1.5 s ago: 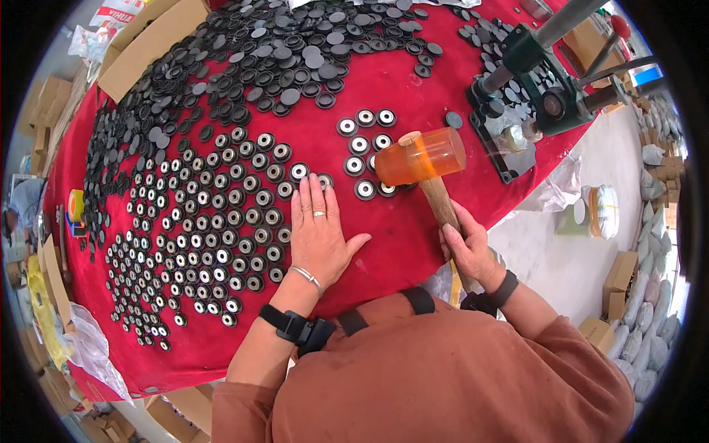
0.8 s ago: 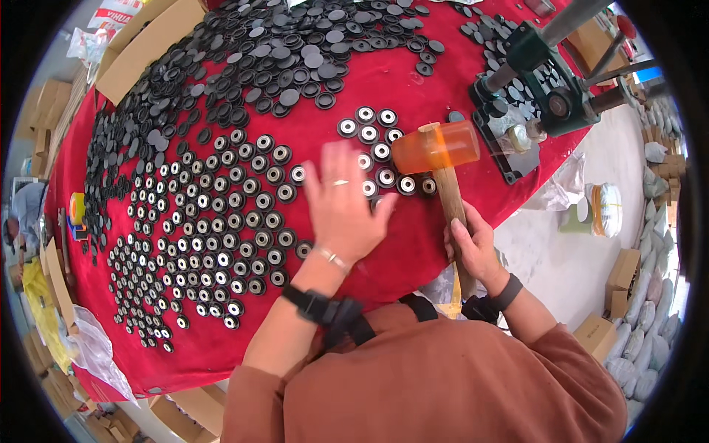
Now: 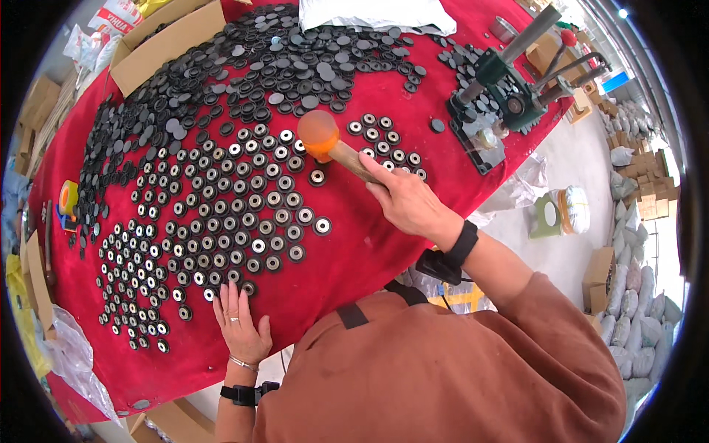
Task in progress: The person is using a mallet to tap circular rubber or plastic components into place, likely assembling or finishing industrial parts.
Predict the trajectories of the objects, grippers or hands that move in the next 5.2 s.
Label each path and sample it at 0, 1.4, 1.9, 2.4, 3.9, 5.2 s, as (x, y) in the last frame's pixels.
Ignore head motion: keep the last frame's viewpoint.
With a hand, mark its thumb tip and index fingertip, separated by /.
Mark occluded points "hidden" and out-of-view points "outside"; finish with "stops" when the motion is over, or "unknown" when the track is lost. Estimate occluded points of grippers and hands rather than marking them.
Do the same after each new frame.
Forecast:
orange mallet with wooden handle: (341, 153) (298, 132) (296, 120) (400, 205) (414, 220) (330, 218)
left hand: (263, 316)/(243, 291) (268, 309)/(242, 288) (267, 309)/(242, 288) (283, 199)/(273, 175) (328, 179)/(322, 148) (295, 284)/(273, 252)
right hand: (372, 190)/(364, 152) (328, 178)/(321, 138) (318, 151)/(314, 121) (414, 236)/(410, 222) (423, 255)/(426, 245) (358, 247)/(344, 207)

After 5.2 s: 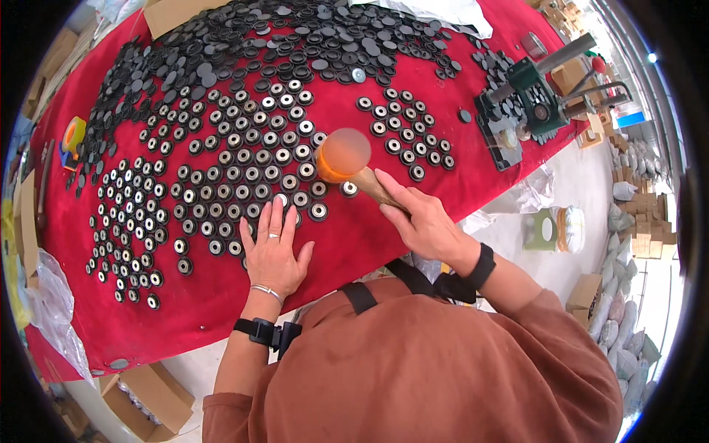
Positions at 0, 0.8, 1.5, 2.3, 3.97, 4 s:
orange mallet with wooden handle: (361, 175) (389, 205) (445, 190) (330, 195) (352, 154) (351, 153)
left hand: (306, 243)/(290, 206) (314, 242)/(289, 203) (404, 193)/(389, 149) (282, 255)/(250, 226) (268, 257)/(242, 226) (268, 256)/(242, 225)
right hand: (384, 209)/(378, 166) (407, 236)/(400, 197) (454, 222)/(455, 190) (362, 226)/(344, 184) (386, 190)/(382, 145) (384, 188)/(378, 146)

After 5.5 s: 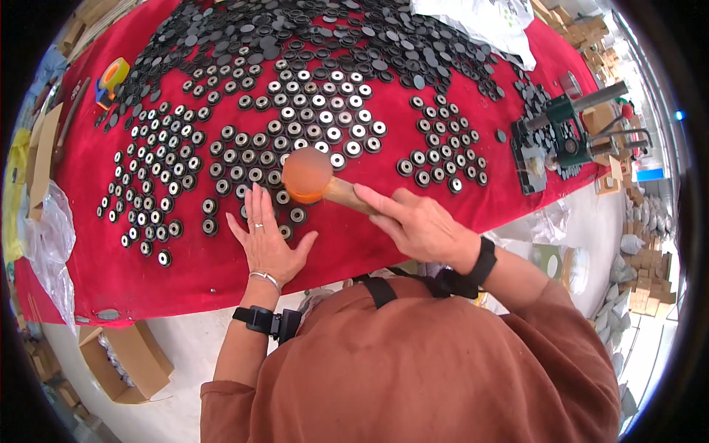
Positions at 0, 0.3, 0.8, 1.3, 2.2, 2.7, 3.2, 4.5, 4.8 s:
orange mallet with wooden handle: (331, 188) (314, 208) (410, 202) (456, 208) (423, 108) (394, 111) (420, 120) (369, 85) (384, 51)
left hand: (309, 235)/(263, 191) (317, 248)/(255, 194) (327, 246)/(309, 204) (367, 184)/(358, 142) (374, 163)/(366, 131) (359, 167)/(357, 145) (377, 160)/(368, 129) (379, 185)/(372, 156) unknown
right hand: (376, 222)/(356, 184) (365, 239)/(341, 206) (433, 240)/(429, 202) (469, 247)/(471, 215) (436, 160)/(442, 122) (416, 154)/(414, 120) (435, 166)/(439, 130) (391, 120)/(392, 85) (399, 99)/(401, 66)

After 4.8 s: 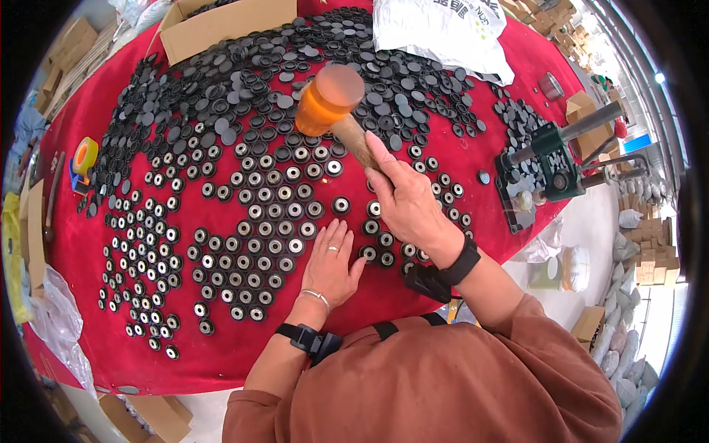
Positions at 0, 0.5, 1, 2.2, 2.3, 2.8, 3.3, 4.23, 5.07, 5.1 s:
orange mallet with wooden handle: (343, 125) (401, 149) (436, 170) (373, 161) (363, 166) (326, 184) (316, 165) (503, 236) (487, 208) (491, 210)
bunch of black discs with metal centers: hidden hidden hidden (286, 194) (286, 194) (286, 194) (286, 194) (361, 199) (377, 198) (378, 197)
right hand: (366, 181)/(365, 140) (423, 196)/(424, 158) (450, 214)/(453, 182) (397, 203)/(394, 168) (390, 215)/(387, 175) (361, 225)/(353, 186) (349, 197)/(340, 165) (477, 259)/(485, 255) (469, 236)/(478, 232) (474, 239)/(483, 232)

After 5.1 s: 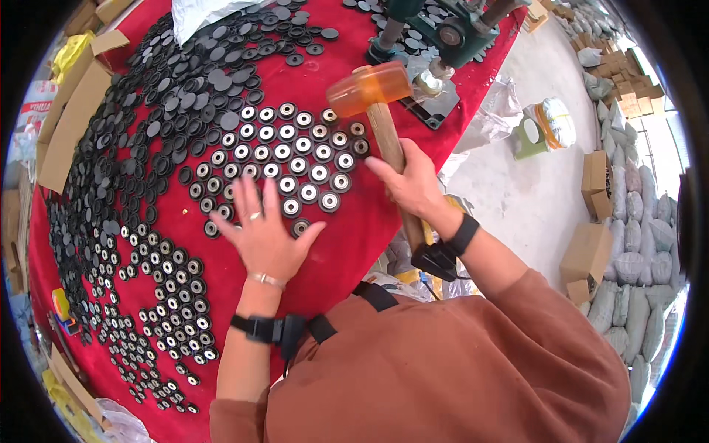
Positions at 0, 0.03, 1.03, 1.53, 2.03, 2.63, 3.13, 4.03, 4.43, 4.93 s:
orange mallet with wooden handle: (379, 119) (383, 119) (390, 160) (286, 244) (263, 247) (258, 204) (248, 223) (226, 236) (202, 263) (194, 292)
left hand: (317, 227)/(267, 181) (309, 233)/(260, 191) (277, 257)/(233, 230) (257, 317)/(224, 300) (242, 344)/(215, 335) (246, 303)/(212, 290) (247, 303)/(215, 291) (248, 302)/(217, 290) (248, 302)/(217, 291) (228, 315)/(193, 318)
right hand: (370, 164)/(386, 150) (377, 166)/(391, 148) (406, 205)/(409, 162) (329, 275)/(302, 237) (308, 269)/(276, 236) (314, 254)/(291, 203) (303, 257)/(272, 219) (275, 259)/(250, 222) (256, 275)/(221, 253) (254, 306)/(213, 285)

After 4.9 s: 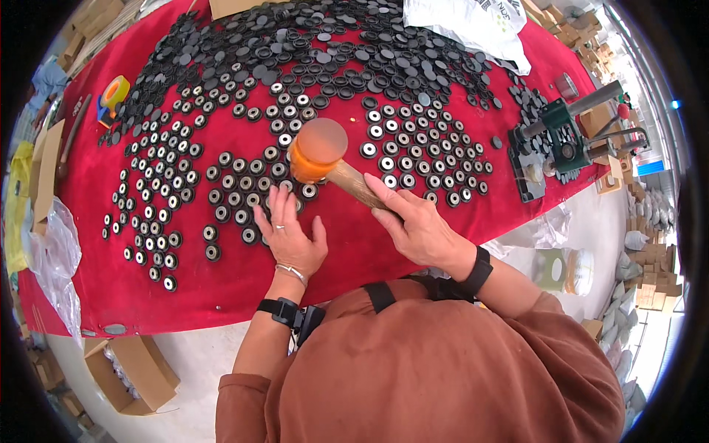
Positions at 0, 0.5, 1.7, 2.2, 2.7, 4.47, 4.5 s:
orange mallet with wooden handle: (338, 171) (317, 197) (416, 191) (443, 199) (394, 150) (284, 193) (285, 200)
left hand: (314, 220)/(292, 194) (258, 249)/(228, 229) (321, 245)/(306, 212) (383, 173)/(368, 138) (305, 190)/(281, 157) (272, 240)/(230, 218) (273, 240)/(230, 218)
right hand: (377, 218)/(366, 176) (363, 230)/(344, 197) (437, 237)/(434, 204) (458, 241)/(459, 211) (422, 198)/(420, 161) (332, 235)/(312, 195) (332, 233)/(313, 195)

